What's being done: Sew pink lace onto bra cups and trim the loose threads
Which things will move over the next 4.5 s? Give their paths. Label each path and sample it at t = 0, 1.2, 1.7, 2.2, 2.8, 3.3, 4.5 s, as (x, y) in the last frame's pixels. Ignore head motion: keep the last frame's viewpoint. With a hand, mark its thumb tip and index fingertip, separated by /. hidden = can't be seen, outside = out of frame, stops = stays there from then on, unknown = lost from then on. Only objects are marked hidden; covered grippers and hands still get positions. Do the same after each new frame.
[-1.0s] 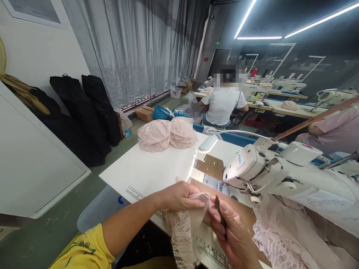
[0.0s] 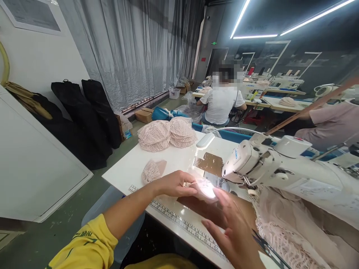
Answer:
pink lace bra cup: (204, 190) hidden (203, 223) (212, 219) (214, 221) (214, 224) (211, 229)
right hand: (205, 217)/(213, 191) (232, 231)/(221, 206) (205, 216)/(197, 214) (207, 214)/(204, 220) (216, 213)/(210, 215) (211, 219)/(212, 222) (211, 221)/(207, 215)

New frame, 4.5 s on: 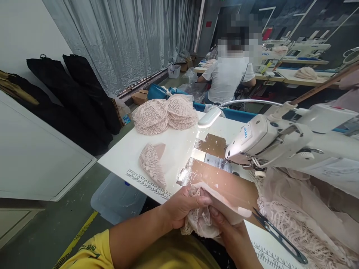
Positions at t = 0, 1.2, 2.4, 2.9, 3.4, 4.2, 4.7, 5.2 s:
pink lace bra cup: (212, 211) (213, 204) (205, 204) (243, 212) (200, 234) (207, 213) (197, 230) (229, 228)
left hand: (211, 198)/(214, 201) (195, 182)/(199, 194) (188, 181)/(201, 199) (172, 175)/(171, 178) (163, 172)/(168, 165) (196, 235)/(196, 244) (149, 241)/(162, 194) (200, 211)/(198, 212)
right hand: (212, 204)/(207, 197) (222, 199)/(220, 184) (232, 200)/(228, 199) (290, 214)/(265, 203) (222, 230)/(217, 235) (222, 204)/(215, 199) (208, 217)/(203, 224) unknown

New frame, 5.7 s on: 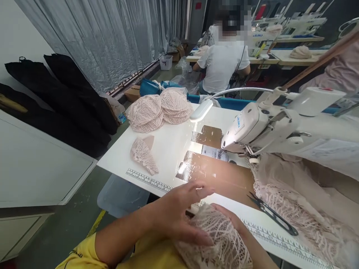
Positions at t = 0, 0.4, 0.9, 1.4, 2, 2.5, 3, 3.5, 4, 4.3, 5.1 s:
pink lace bra cup: (218, 238) (220, 211) (213, 192) (219, 185) (207, 198) (210, 201) (215, 200) (190, 149) (200, 159) (203, 165) (203, 154)
left hand: (208, 252)/(216, 193) (204, 212)/(206, 207) (198, 169)/(206, 184) (205, 210)/(198, 210) (208, 202)/(206, 194) (211, 191)/(205, 194) (219, 193)/(215, 193) (194, 142)/(188, 149) (221, 170)/(215, 176) (218, 163)/(220, 165) (217, 159)/(221, 156)
right hand: (206, 216)/(211, 223) (225, 196)/(220, 183) (231, 188)/(229, 197) (236, 180)/(236, 182) (213, 189)/(213, 198) (216, 187)/(214, 196) (220, 183)/(221, 194) (244, 174)/(240, 178) (228, 173)/(217, 174) (232, 174)/(217, 165) (230, 171)/(218, 161)

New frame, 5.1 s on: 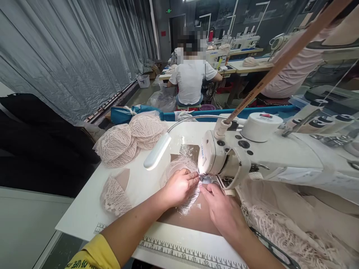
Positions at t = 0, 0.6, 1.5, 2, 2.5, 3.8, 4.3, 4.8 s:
pink lace bra cup: (182, 183) (181, 181) (144, 201) (150, 187) (108, 195) stops
pink lace bra cup: (115, 194) (115, 194) (129, 245) outside hidden outside (202, 260) (211, 249)
left hand: (198, 186)/(202, 180) (194, 186)/(196, 174) (111, 228)/(122, 224) (158, 207)/(161, 193) (148, 248)/(150, 214) outside (164, 239)/(179, 233) outside
right hand: (214, 197)/(200, 186) (210, 193)/(202, 185) (184, 247)/(180, 204) outside/(223, 249) unknown

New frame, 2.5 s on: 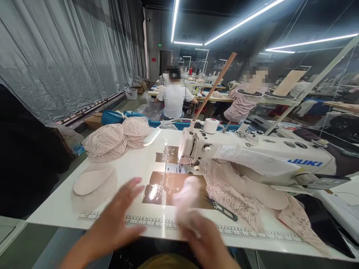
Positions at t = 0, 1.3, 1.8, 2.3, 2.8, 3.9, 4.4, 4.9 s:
pink lace bra cup: hidden (174, 231) (178, 215) (185, 207) (171, 232) (173, 217) (156, 176) (163, 178)
left hand: (136, 218)/(140, 189) (159, 239)/(171, 220) (151, 201)/(163, 200) (151, 237)/(148, 234) (168, 237)/(165, 229) (171, 191)/(168, 199) (164, 176)/(165, 179) (178, 182)/(176, 189)

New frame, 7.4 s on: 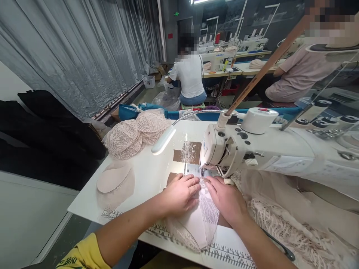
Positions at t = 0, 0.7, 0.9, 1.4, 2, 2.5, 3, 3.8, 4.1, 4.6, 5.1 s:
pink lace bra cup: (195, 214) (189, 209) (188, 209) (188, 207) (187, 201) (186, 198) (187, 197) (182, 188) stops
left hand: (198, 201)/(203, 187) (192, 198)/(198, 186) (191, 198)/(198, 186) (191, 194)/(200, 185) (193, 190)/(201, 179) (190, 188)/(201, 178) (192, 187)/(201, 175) (194, 195)/(190, 197) (190, 192)/(188, 196) (194, 203)/(200, 203) (192, 203)/(201, 200)

